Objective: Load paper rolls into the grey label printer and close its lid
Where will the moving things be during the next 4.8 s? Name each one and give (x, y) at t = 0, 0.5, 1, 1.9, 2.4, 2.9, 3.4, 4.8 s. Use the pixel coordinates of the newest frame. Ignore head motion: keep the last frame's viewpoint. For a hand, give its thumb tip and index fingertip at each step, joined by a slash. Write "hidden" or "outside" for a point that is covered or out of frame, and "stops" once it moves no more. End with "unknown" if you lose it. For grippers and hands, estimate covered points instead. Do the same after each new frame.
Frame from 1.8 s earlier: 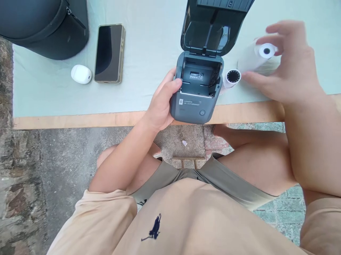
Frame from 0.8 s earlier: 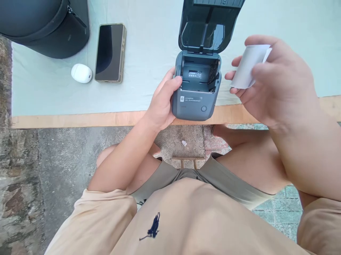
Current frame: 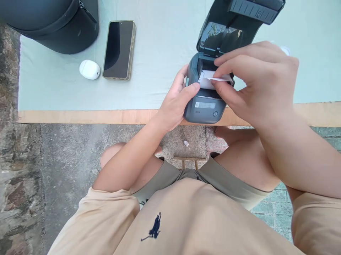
grey label printer: (207, 81) (207, 79) (213, 81) (210, 87) (210, 87) (208, 84) (215, 82) (208, 78)
paper roll with wide black core: (212, 79) (208, 81) (215, 86) hidden hidden hidden (216, 81) (249, 88)
left hand: (199, 79)/(199, 68) (206, 86)/(199, 70) (212, 99)/(203, 66) (206, 85)/(205, 65) (206, 86)/(206, 67) (181, 67)/(206, 68) (200, 75)/(212, 72) (189, 67)/(209, 70)
right hand: (221, 80)/(219, 80) (214, 96)/(214, 90) unknown

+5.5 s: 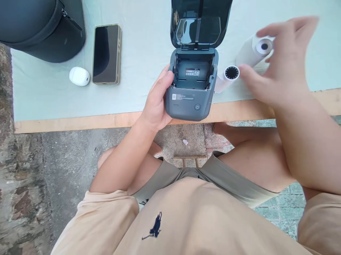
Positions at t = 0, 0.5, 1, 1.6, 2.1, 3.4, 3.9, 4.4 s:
grey label printer: (192, 76) (191, 75) (194, 78) (191, 79) (190, 77) (194, 79) (193, 81) (193, 85)
white paper roll with narrow core: (255, 52) (268, 45) (238, 58) (181, 82) (184, 80) (189, 82) (189, 88) hidden
left hand: (171, 68)/(191, 67) (172, 68)/(188, 65) (178, 73)/(188, 62) (176, 74)/(183, 61) (191, 86)/(182, 60) (193, 91)/(181, 54) (193, 94)/(179, 57) (181, 85)/(176, 50)
right hand: (243, 71)/(257, 32) (275, 40)/(269, 35) unknown

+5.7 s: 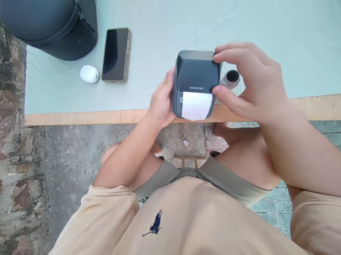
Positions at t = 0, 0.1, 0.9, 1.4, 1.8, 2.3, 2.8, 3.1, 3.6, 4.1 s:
grey label printer: (196, 84) (197, 83) (200, 79) (199, 82) (199, 81) (198, 79) (199, 80) (199, 78) (198, 77) (196, 79)
paper roll with wide black core: (229, 81) (229, 81) (229, 81) (229, 81) (229, 81) (229, 81) (229, 81) (230, 81) (257, 52) (201, 77)
white paper roll with narrow core: hidden hidden (200, 79) (203, 83) (247, 29) (270, 39) (254, 53) stops
left hand: (173, 67)/(196, 66) (171, 68)/(194, 67) (186, 75)/(197, 69) (189, 77)/(199, 58) (184, 73)/(197, 69) (184, 71)/(200, 70) (185, 70)/(200, 69) (184, 69)/(199, 67) (184, 70)/(196, 62) (183, 69)/(195, 64)

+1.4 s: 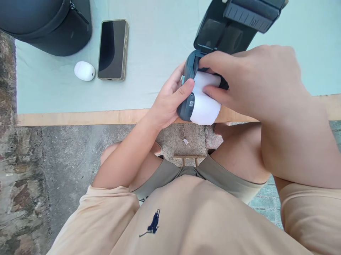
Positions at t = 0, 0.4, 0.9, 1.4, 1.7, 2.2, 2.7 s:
paper roll with wide black core: (235, 78) (235, 78) (235, 78) (235, 78) (235, 79) (270, 47) (207, 74)
white paper roll with narrow core: (207, 81) (263, 17) (280, 32) (265, 47) stops
left hand: (192, 75)/(203, 54) (187, 70)/(201, 66) (186, 68)/(203, 66) (188, 67)/(203, 66) (187, 65)/(202, 64) (186, 67)/(199, 58) (185, 65)/(198, 60)
right hand: (208, 89)/(210, 72) (253, 42)/(249, 7) (249, 56)/(266, 35) (239, 88)/(238, 57) (220, 96)/(226, 58) (273, 41)/(254, 23) (212, 79)/(199, 60)

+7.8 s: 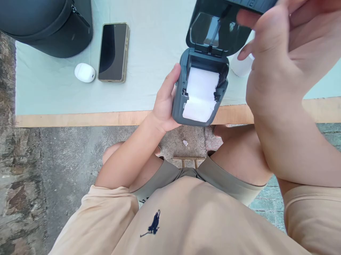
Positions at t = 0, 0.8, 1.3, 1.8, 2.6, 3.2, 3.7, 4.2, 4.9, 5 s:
grey label printer: (201, 79) (200, 80) (201, 80) (202, 80) (199, 81) (198, 82) (198, 82) (199, 81) (207, 83) (209, 83)
paper roll with wide black core: (203, 81) hidden (339, 24) (290, 46) stops
white paper roll with narrow core: (242, 64) (242, 64) (242, 64) (242, 64) (244, 66) (230, 57) (201, 83) (195, 80) (208, 86) (209, 87)
left hand: (181, 59)/(216, 71) (181, 62)/(213, 74) (182, 61)/(217, 70) (183, 60)/(218, 70) (182, 63)/(215, 72) (184, 72)/(207, 79) (177, 66)/(207, 80) (193, 79)/(200, 82) (209, 95)/(198, 67) (211, 98)/(200, 68)
right hand: (265, 11)/(253, 20) (254, 53)/(264, 22) (294, 40)/(311, 20) unknown

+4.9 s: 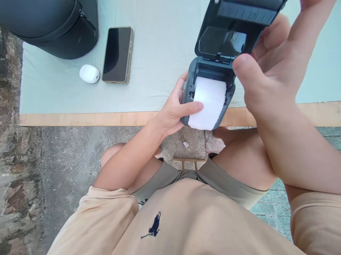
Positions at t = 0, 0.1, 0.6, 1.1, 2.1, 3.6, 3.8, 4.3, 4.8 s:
white paper roll with narrow core: (211, 88) (212, 89) hidden hidden hidden (214, 90) (211, 89) (216, 91) (294, 59)
left hand: (211, 97)/(200, 70) (213, 100)/(202, 71) (214, 101)/(201, 68) (203, 89)/(204, 70) (185, 77)/(206, 79) (199, 83)/(211, 82) (198, 83)/(210, 80) (200, 84)/(208, 84) (190, 80)/(208, 83)
right hand: (237, 63)/outside (238, 64)/outside (214, 103)/(216, 87) (217, 95)/(221, 54) (216, 90)/(213, 57) (289, 19)/(276, 34) (242, 52)/(243, 57) (211, 99)/(211, 77) (299, 52)/(271, 53)

